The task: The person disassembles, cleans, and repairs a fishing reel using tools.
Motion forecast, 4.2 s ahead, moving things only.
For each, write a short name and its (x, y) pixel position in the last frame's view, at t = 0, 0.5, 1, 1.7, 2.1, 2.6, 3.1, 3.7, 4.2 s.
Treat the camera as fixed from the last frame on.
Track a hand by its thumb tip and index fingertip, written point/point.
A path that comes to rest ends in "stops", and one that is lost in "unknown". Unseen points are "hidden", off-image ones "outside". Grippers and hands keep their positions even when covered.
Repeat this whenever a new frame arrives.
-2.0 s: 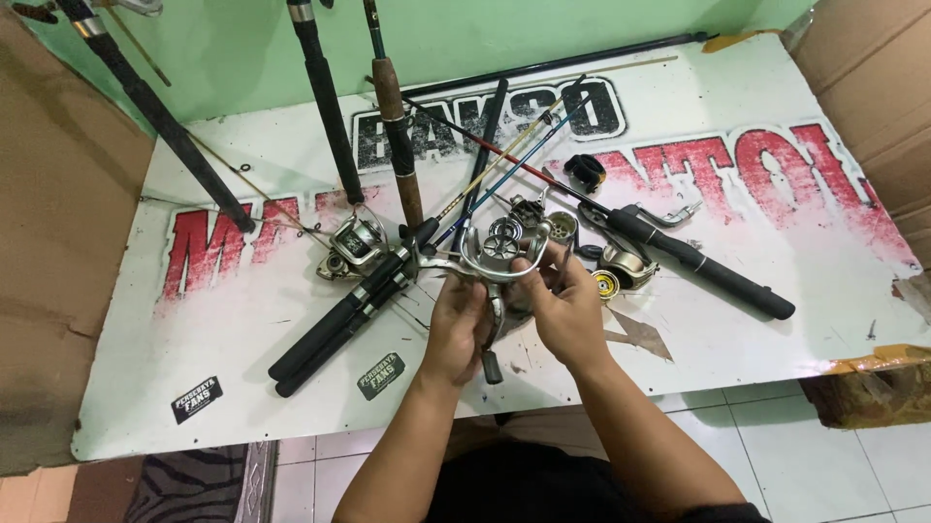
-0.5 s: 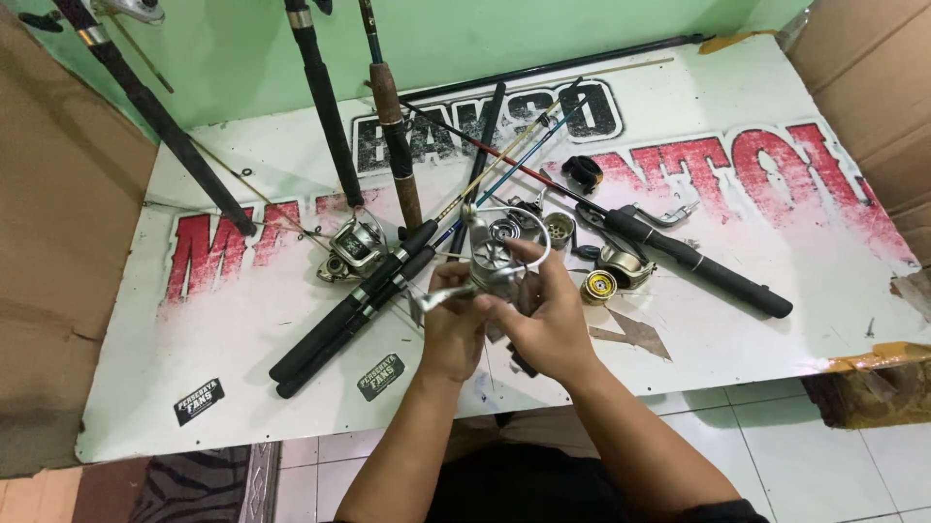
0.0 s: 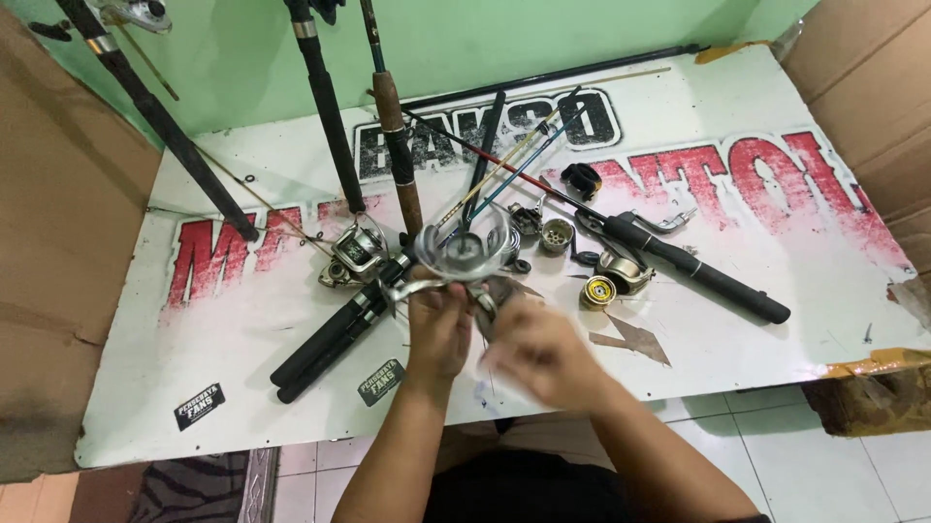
silver spinning fishing reel: (464, 269) (471, 275) (479, 276) (466, 278) (461, 277) (478, 282) (486, 286) (471, 272) (479, 285)
left hand: (459, 284)/(449, 275) (459, 292)/(456, 270) (473, 293)/(458, 276) (462, 296)/(447, 268) (465, 295)/(452, 269) (464, 298)/(457, 278) (475, 307)/(468, 282) (461, 291)/(458, 267) (467, 305)/(463, 271)
right hand: (485, 366)/(491, 357) (500, 297)/(514, 252) (489, 300)/(508, 265) (512, 298)/(519, 271) (494, 329)/(496, 317) (500, 302)/(515, 256) (507, 297)/(518, 247) (478, 355)/(482, 340) (498, 301)/(515, 260)

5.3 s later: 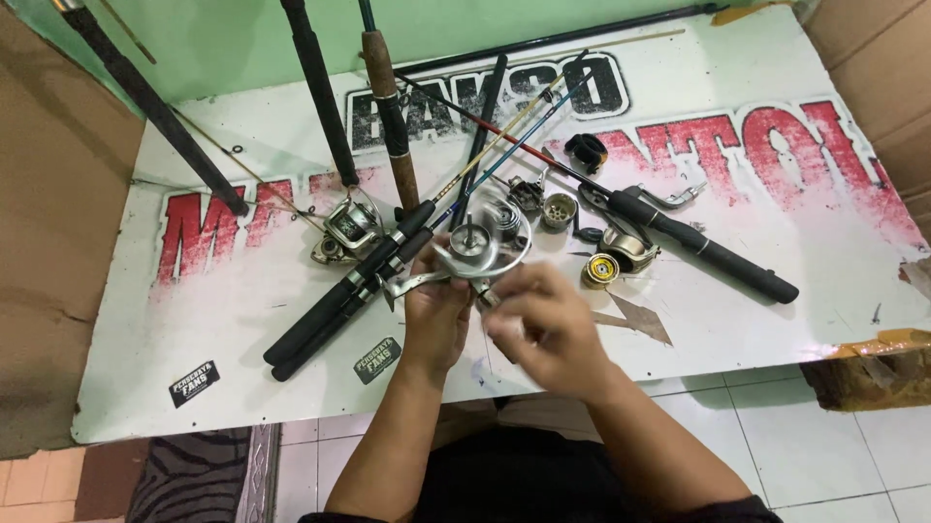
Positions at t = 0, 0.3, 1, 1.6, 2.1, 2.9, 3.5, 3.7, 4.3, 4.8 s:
silver spinning fishing reel: (468, 259) (476, 268) (488, 269) (473, 272) (442, 266) stops
small metal screwdriver: hidden hidden hidden hidden (534, 266) (498, 277) (503, 280) (503, 281) (502, 282) (555, 263)
left hand: (460, 276)/(445, 239) (467, 284)/(460, 245) (467, 293)/(479, 241) (463, 279)/(468, 236) (424, 249)/(447, 247) (425, 246)/(455, 248) (434, 252)/(441, 244) (435, 256)/(446, 248) (440, 260)/(443, 245) (444, 266)/(440, 242)
right hand: (492, 324)/(494, 314) (505, 284)/(521, 236) (499, 279)/(530, 251) (487, 298)/(516, 274) (522, 285)/(517, 236) (513, 306)/(506, 274) (519, 301)/(510, 283) (519, 303)/(512, 287) (520, 308)/(517, 285) (556, 291)/(554, 275)

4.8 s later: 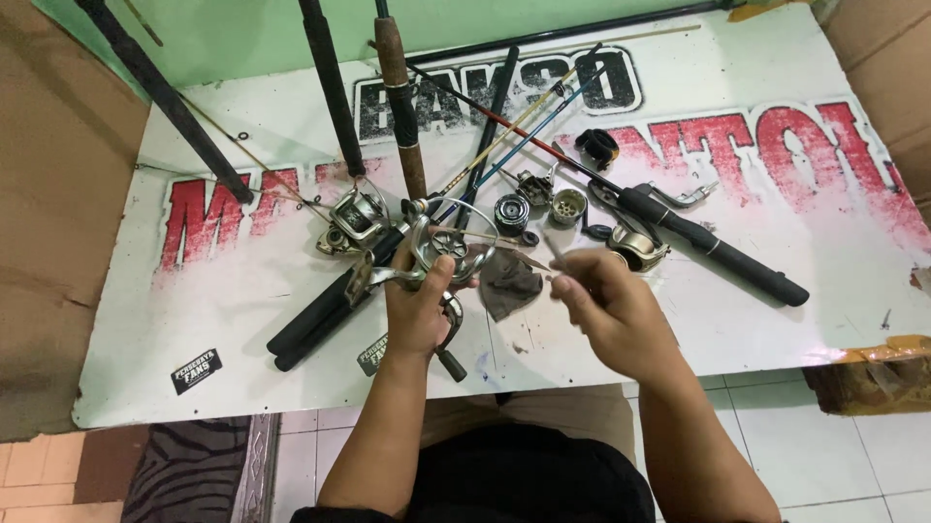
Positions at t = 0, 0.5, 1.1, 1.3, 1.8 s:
silver spinning fishing reel: (441, 259) (480, 265) (449, 271) (449, 273) (480, 285)
small metal screwdriver: (559, 257) (544, 266) (562, 238) (568, 229) (537, 255)
left hand: (446, 258)/(441, 233) (486, 282)/(475, 227) (446, 258)/(453, 233) (447, 266)/(446, 239) (496, 296)/(480, 251)
right hand: (559, 285)/(557, 269) (511, 289)/(521, 260) (549, 267)/(546, 235) (569, 262)/(562, 227) (509, 272)/(517, 263)

